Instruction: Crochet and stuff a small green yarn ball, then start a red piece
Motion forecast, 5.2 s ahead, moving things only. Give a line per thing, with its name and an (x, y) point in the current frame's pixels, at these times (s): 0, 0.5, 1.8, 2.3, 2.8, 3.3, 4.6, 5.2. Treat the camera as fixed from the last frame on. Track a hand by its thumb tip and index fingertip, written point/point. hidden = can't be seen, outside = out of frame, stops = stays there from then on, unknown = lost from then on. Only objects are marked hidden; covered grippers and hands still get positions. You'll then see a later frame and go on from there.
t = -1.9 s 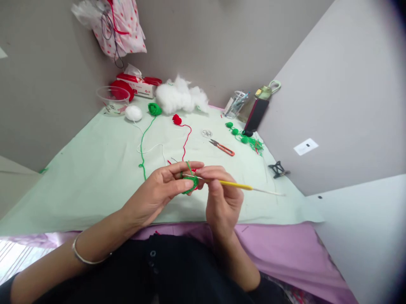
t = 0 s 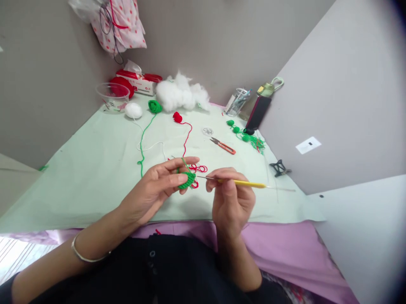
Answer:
yellow-handled crochet hook: (246, 183) (236, 193) (233, 200) (238, 171) (240, 171) (238, 204) (237, 180) (221, 200)
left hand: (192, 175)/(199, 160) (193, 172)/(201, 166) (191, 183)/(202, 168) (194, 182)/(203, 160) (192, 184)/(203, 163) (191, 180)/(197, 165) (187, 174)/(194, 157) (197, 180)/(198, 160)
right hand: (225, 178)/(214, 176) (212, 183)/(205, 175) (210, 191)/(199, 186) (224, 170)/(214, 174) (224, 172)/(214, 178) (213, 195)/(201, 187) (216, 175)/(207, 176) (197, 184)/(191, 176)

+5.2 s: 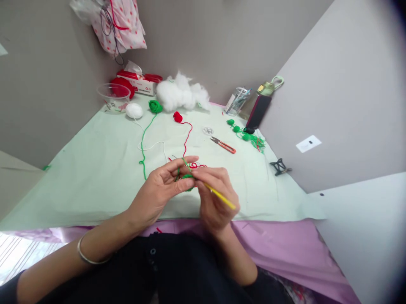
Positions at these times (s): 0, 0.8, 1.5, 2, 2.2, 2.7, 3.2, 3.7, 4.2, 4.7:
yellow-handled crochet hook: (221, 197) (235, 178) (237, 175) (240, 167) (242, 170) (230, 202) (208, 211) (236, 173) (242, 171) (239, 200)
right hand: (198, 182)/(192, 174) (218, 175)/(210, 173) (219, 172)/(212, 171) (225, 168)/(214, 173) (225, 172)/(213, 175) (207, 185)/(201, 180) (194, 184)/(191, 179) (216, 169)/(208, 169) (225, 171)/(214, 174) (212, 191)/(200, 186)

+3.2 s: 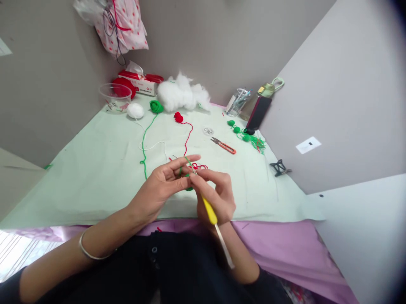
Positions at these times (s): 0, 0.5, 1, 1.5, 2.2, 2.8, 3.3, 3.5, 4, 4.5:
yellow-handled crochet hook: (209, 210) (237, 174) (243, 171) (240, 200) (249, 189) (240, 179) (242, 187) (233, 178) (241, 168) (241, 200)
small green crochet piece: (188, 182) (197, 182) (192, 183) (189, 179) (191, 181) (192, 185) (190, 179) (196, 182) (196, 182) (191, 178)
right hand: (195, 184)/(193, 178) (217, 169)/(209, 168) (226, 171)/(216, 174) (213, 190)/(201, 185) (225, 181)/(217, 176) (221, 178)/(211, 179) (217, 179)/(210, 172) (217, 173)/(207, 171) (228, 167)/(218, 172) (215, 188)/(205, 184)

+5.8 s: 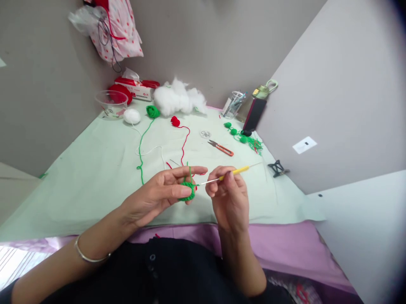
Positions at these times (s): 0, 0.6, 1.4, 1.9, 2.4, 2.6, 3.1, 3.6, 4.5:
yellow-handled crochet hook: (235, 172) (233, 176) (247, 193) (234, 216) (221, 231) (220, 223) (238, 185) (236, 185) (229, 183)
left hand: (196, 189)/(206, 171) (197, 185)/(203, 163) (196, 189)/(201, 165) (191, 187)/(199, 168) (195, 184)/(197, 161) (196, 184)/(194, 157) (188, 184)/(201, 168) (182, 191)/(199, 174) (198, 188)/(204, 169)
right hand: (226, 171)/(218, 177) (222, 173)/(214, 174) (222, 189)/(210, 187) (208, 200)/(197, 196) (197, 200)/(194, 194) (197, 196)/(196, 189) (222, 182)/(214, 181) (220, 184)/(213, 184) (215, 180)/(207, 180)

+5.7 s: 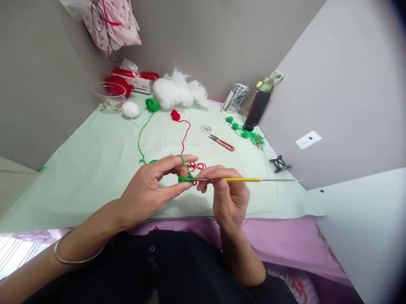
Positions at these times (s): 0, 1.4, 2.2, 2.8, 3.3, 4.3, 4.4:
yellow-handled crochet hook: (241, 179) (244, 191) (233, 182) (250, 184) (233, 178) (244, 189) (241, 198)
left hand: (194, 182)/(198, 159) (193, 182)/(198, 171) (188, 180)/(195, 174) (189, 171)/(195, 155) (192, 176)/(197, 151) (194, 183)/(196, 159) (194, 182)/(196, 159)
right hand: (219, 179)/(207, 178) (221, 184)/(206, 181) (212, 183)/(200, 179) (229, 178)/(219, 174) (213, 177)/(206, 172) (217, 185)/(207, 182) (213, 189)/(203, 186)

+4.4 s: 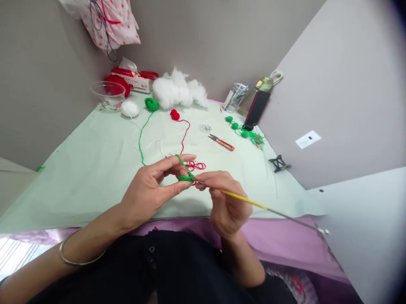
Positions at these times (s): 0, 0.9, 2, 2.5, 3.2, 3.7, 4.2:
yellow-handled crochet hook: (241, 198) (238, 173) (228, 180) (236, 170) (220, 221) (232, 181) (243, 179)
small green crochet piece: (186, 179) (187, 183) (191, 186) (189, 186) (189, 189) (189, 184) (186, 178)
left hand: (193, 181)/(195, 159) (192, 176)/(199, 154) (194, 179)/(201, 161) (193, 183)/(198, 162) (194, 178)/(200, 160) (196, 181)/(199, 159) (191, 173)/(197, 163)
right hand: (212, 189)/(202, 185) (220, 172)/(211, 173) (209, 175)/(203, 172) (221, 171)/(212, 174) (199, 191)/(191, 187) (211, 178)/(202, 174) (222, 174)/(213, 171)

